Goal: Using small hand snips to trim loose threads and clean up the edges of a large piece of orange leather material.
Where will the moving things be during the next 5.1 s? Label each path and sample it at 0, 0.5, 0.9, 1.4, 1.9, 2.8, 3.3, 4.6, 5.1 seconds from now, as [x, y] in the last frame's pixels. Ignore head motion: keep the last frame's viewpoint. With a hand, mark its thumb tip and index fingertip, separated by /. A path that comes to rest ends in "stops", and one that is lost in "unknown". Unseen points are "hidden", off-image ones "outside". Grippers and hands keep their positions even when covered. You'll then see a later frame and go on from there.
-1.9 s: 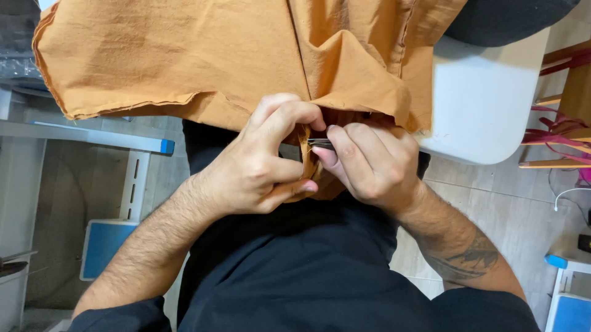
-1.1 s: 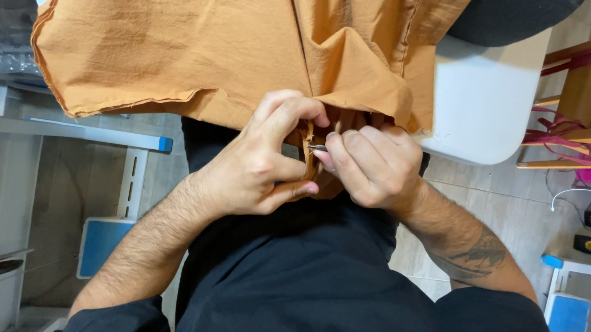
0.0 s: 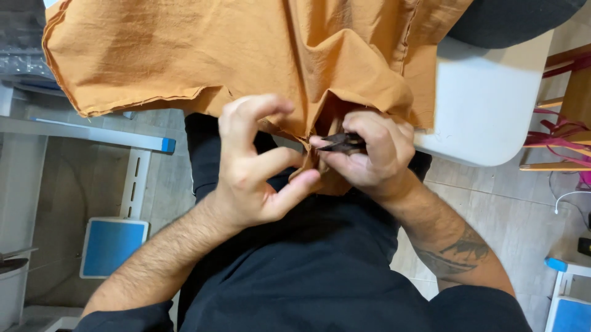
small black thread snips: [344, 143] [346, 127] [344, 122] [326, 142] [321, 142] [343, 150] [326, 129] [315, 137] [309, 136]
left hand: [319, 171]/[299, 164] [305, 149]/[294, 162] [315, 159]/[295, 165] [307, 167]/[284, 165] [304, 169]/[291, 168] [309, 178]/[299, 176] [294, 161]/[290, 166] [291, 158]/[275, 160] [295, 158]/[281, 159]
right hand: [312, 147]/[351, 123] [324, 109]/[320, 104] [311, 103]/[310, 104] [321, 152]/[328, 126] [313, 153]/[326, 132] [310, 156]/[337, 123] [322, 106]/[313, 107] [308, 146]/[319, 125] [305, 145]/[314, 125]

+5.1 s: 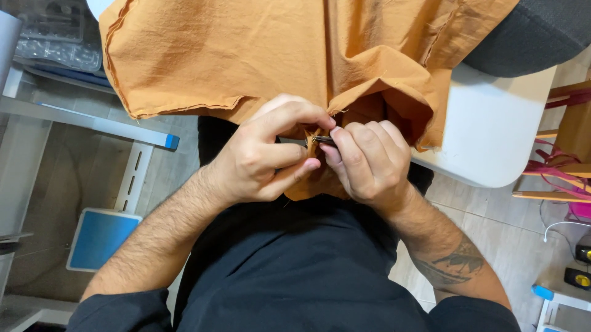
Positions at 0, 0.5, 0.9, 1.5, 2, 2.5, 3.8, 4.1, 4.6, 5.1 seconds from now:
small black thread snips: [330, 140] [329, 144] [331, 159] [338, 152] [342, 131] [338, 144] [322, 145] [323, 145] [344, 159] [330, 144]
left hand: [320, 160]/[303, 160] [313, 158]/[300, 164] [314, 159]/[300, 165] [326, 150]/[295, 159] [318, 155]/[296, 166] [307, 157]/[288, 160] [308, 159]/[292, 161] [307, 159]/[294, 163] [306, 163]/[291, 169] [300, 147]/[283, 149]
right hand: [325, 149]/[335, 131] [327, 154]/[337, 135] [327, 159]/[318, 127] [319, 156]/[326, 127] [331, 119]/[320, 118] [332, 155]/[341, 127] [313, 155]/[330, 134] [314, 154]/[332, 134] [315, 147]/[321, 122] [318, 125]/[312, 117]

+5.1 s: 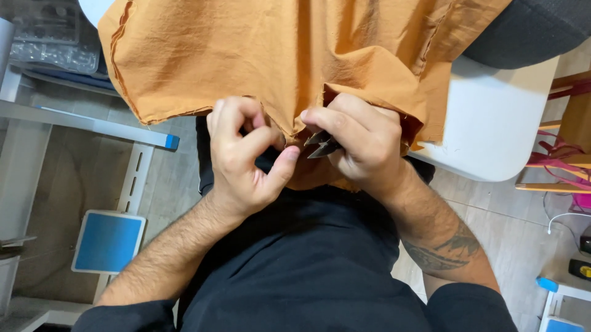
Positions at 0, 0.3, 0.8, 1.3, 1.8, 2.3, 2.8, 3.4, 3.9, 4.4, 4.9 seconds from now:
small black thread snips: [325, 144] [336, 125] [342, 126] [318, 141] [319, 143] [315, 141] [343, 135] [320, 130] [319, 130] [329, 145] [313, 141]
left hand: [295, 148]/[278, 149] [305, 137]/[277, 154] [309, 152]/[280, 155] [305, 157]/[285, 158] [310, 157]/[293, 158] [309, 156]/[293, 160] [303, 161]/[294, 162] [296, 146]/[286, 157] [293, 139]/[272, 153] [296, 156]/[277, 156] [298, 155]/[283, 155]
right hand: [312, 125]/[306, 116] [342, 97]/[325, 93] [318, 145]/[333, 100] [311, 151]/[320, 120] [317, 149]/[326, 129] [314, 147]/[321, 126] [311, 132]/[330, 120] [313, 113]/[305, 114] [312, 111]/[303, 118] [320, 160]/[324, 120] [314, 148]/[320, 119]

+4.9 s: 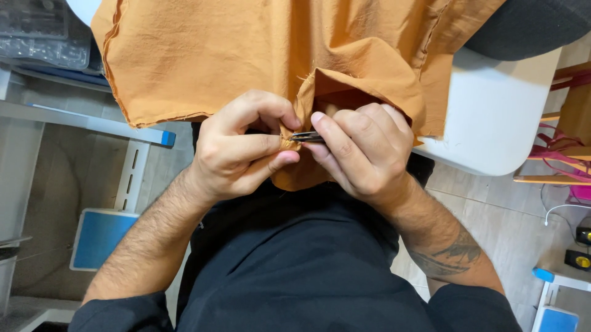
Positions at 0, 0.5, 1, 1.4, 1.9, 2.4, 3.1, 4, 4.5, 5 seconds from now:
small black thread snips: [311, 137] [309, 138] [311, 143] [309, 141] [330, 134] [327, 138] [322, 111] [310, 135] stops
left hand: [296, 153]/[280, 153] [296, 153]/[281, 151] [298, 155]/[283, 159] [301, 155]/[287, 156] [302, 155]/[282, 157] [297, 157]/[284, 153] [296, 137]/[280, 146] [291, 148]/[269, 155] stops
right hand: [313, 145]/[319, 115] [311, 145]/[315, 118] [317, 148]/[319, 127] [310, 146]/[316, 125] [327, 141]/[335, 114] [312, 109]/[314, 114] [311, 86]/[307, 103] [306, 149]/[317, 113] stops

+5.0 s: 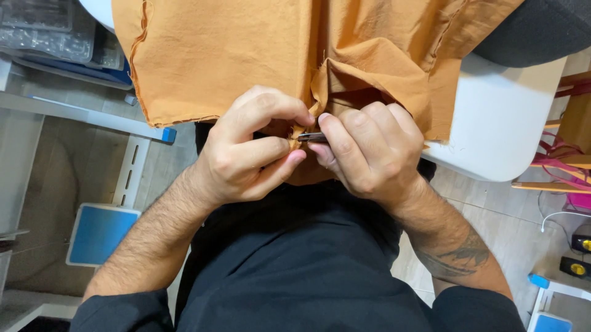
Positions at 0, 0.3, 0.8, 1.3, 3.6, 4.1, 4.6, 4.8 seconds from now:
large orange fabric: [288, 55] [288, 57] [288, 56] [290, 55] outside [363, 19] [361, 31] [363, 29]
small black thread snips: [317, 137] [317, 137] [315, 136] [317, 136] [424, 179] [441, 184] [428, 197] [430, 191]
left hand: [303, 146]/[280, 156] [302, 146]/[279, 156] [306, 152]/[282, 156] [309, 150]/[284, 157] [560, 115]/[539, 108] [446, 160]/[421, 137] [419, 152]/[405, 154] [429, 133]/[419, 145]
right hand: [313, 151]/[326, 118] [312, 152]/[328, 118] [310, 149]/[325, 117] [312, 148]/[327, 117] [401, 167]/[405, 169] [418, 170]/[422, 173] [411, 176]/[413, 184] [412, 172]/[411, 181]

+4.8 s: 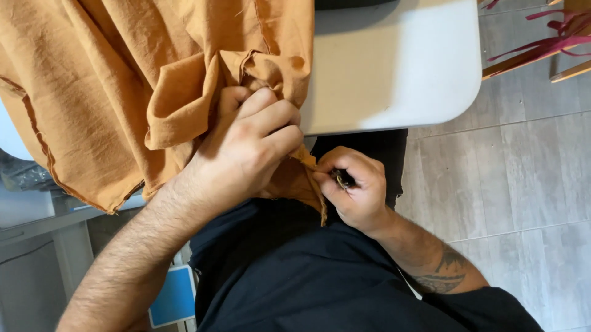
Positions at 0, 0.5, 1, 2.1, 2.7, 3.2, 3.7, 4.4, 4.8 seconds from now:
large orange fabric: [164, 81] [162, 90] [166, 105] [143, 85] [160, 87] [174, 89] [187, 91] [194, 91] [195, 92]
small black thread snips: [343, 178] [342, 148] [354, 136] [320, 200] [346, 160] [338, 135] [324, 189] stops
left hand: [292, 133]/[288, 148] [297, 132]/[294, 142] [315, 116]/[312, 127] [278, 149]/[267, 151] [291, 151]/[298, 150] [305, 152]/[306, 151] [313, 145]/[310, 141] stops
right hand: [315, 168]/[321, 175] [328, 149]/[324, 141] [331, 156]/[348, 137] [291, 203]/[292, 186] [322, 158]/[325, 157] [326, 144]/[322, 136] [338, 175]/[303, 191] [334, 165]/[303, 185] [334, 169]/[302, 188]

